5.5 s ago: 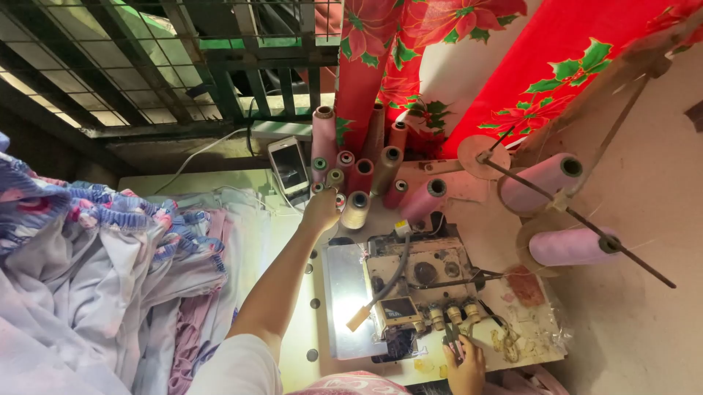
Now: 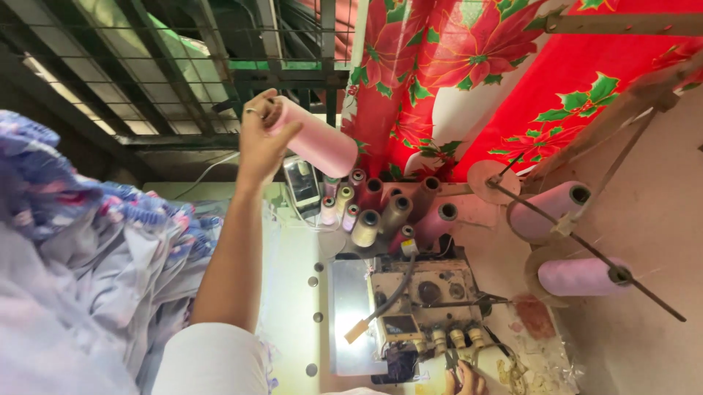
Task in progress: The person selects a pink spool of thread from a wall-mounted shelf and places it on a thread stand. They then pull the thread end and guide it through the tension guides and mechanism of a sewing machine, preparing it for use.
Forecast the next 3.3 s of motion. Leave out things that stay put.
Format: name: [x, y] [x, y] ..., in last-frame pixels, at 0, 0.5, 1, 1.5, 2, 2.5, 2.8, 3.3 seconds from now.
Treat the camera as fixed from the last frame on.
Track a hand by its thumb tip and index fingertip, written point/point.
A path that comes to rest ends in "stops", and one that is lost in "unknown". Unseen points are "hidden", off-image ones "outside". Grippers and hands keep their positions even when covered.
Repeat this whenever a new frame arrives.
large light pink thread cone: [313, 139] [255, 264] outside outside [264, 370] [296, 343] [292, 342] [306, 343]
pink-handled thread snips: [453, 370] [460, 384] stops
left hand: [299, 122]/[281, 123] [180, 230]/[177, 188] outside/[176, 390] [257, 353]/[262, 333] [275, 355]/[266, 353] [295, 341]/[293, 317] [291, 343]/[285, 335] [327, 268]/[319, 251]
right hand: [450, 366]/[459, 362] [506, 367]/[537, 379] outside [340, 384]/outside [328, 389]/outside outside/[459, 387] [593, 347]/[624, 345] [556, 281]/[603, 278]

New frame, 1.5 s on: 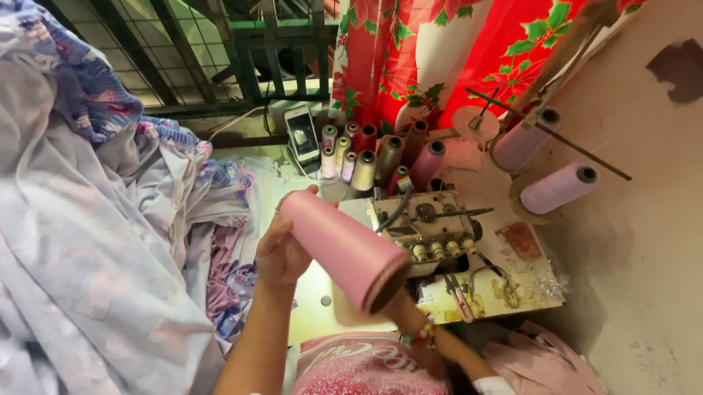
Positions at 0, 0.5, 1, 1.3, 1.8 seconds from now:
large light pink thread cone: [343, 248] [301, 222] [317, 251] [311, 257] [326, 244]
left hand: [291, 221]/[295, 202] [304, 231]/[298, 226] [314, 254]/[310, 239] [310, 263]/[303, 259] [337, 182]/[329, 172]
right hand: [360, 258]/[367, 269] [349, 267]/[347, 278] [468, 260]/[456, 251] [565, 223]/[589, 221] [532, 185]/[571, 178]

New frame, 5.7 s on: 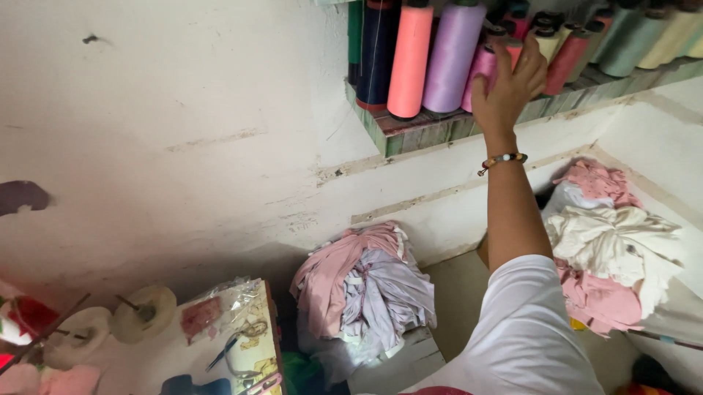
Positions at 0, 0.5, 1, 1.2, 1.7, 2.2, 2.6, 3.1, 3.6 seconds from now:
large lilac thread cone: hidden hidden outside outside outside outside [405, 238] [517, 74] [505, 65]
small bright pink thread spool: [480, 77] [439, 184] [257, 346] [253, 356] [248, 360] stops
right hand: [475, 75]/[493, 46] [423, 196]/[466, 180] [257, 360]/[248, 332] [255, 368]/[242, 342] outside outside/[303, 353] [394, 284]/[422, 219] [489, 107]/[535, 70] [481, 91]/[529, 56]

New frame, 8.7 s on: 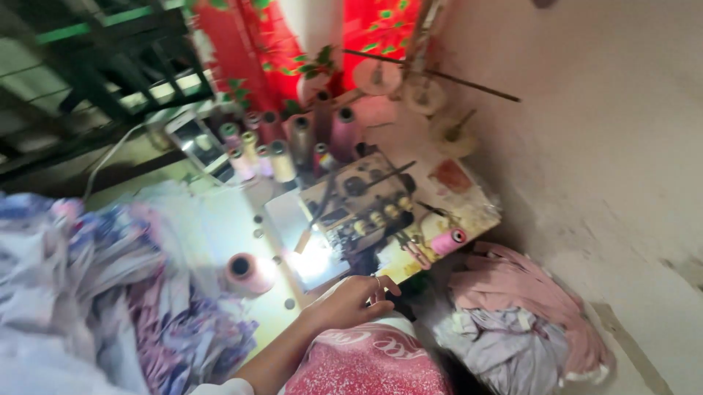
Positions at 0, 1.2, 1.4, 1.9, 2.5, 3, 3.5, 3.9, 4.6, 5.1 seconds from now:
large light pink thread cone: [249, 274] [226, 270] [206, 274] [279, 299] [352, 239] [583, 117] outside outside outside outside
left hand: [393, 305]/[398, 295] [244, 262]/[227, 257] [229, 263]/[210, 262] [244, 296]/[237, 292] [337, 267]/[340, 244] [395, 227]/[399, 164] [336, 207]/[314, 178] [332, 212]/[306, 186] [386, 142]/[378, 100] [512, 16]/outside

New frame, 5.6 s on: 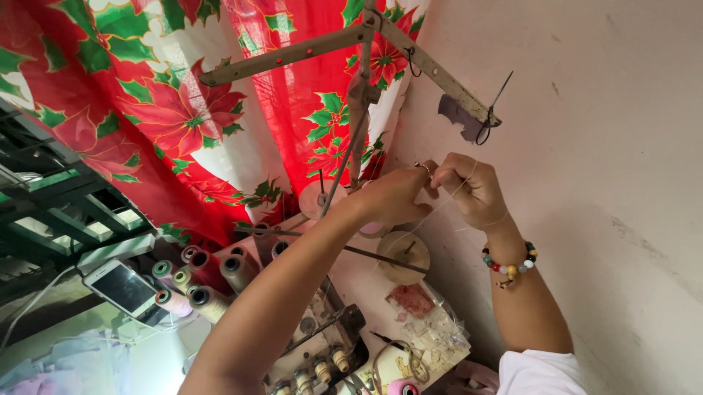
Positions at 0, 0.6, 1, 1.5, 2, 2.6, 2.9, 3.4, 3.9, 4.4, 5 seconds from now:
left hand: [426, 209]/[432, 186] [418, 158]/[394, 188] [408, 158]/[387, 177] [396, 160]/[383, 171] [426, 165]/[411, 166] [393, 159]/[386, 158] [401, 165]/[393, 155] [391, 166]/[395, 160] [387, 170]/[402, 153] [389, 135]/[385, 135] [362, 173]/[354, 148]
right hand: [437, 173]/[433, 190] [443, 170]/[433, 194] [428, 167]/[411, 142] [424, 165]/[423, 164] [421, 129]/[416, 137] [401, 163]/[404, 169] [387, 170]/[393, 168] [398, 151]/[416, 134] [412, 139]/[409, 140] [401, 145]/[400, 143] [400, 144]/[400, 137]

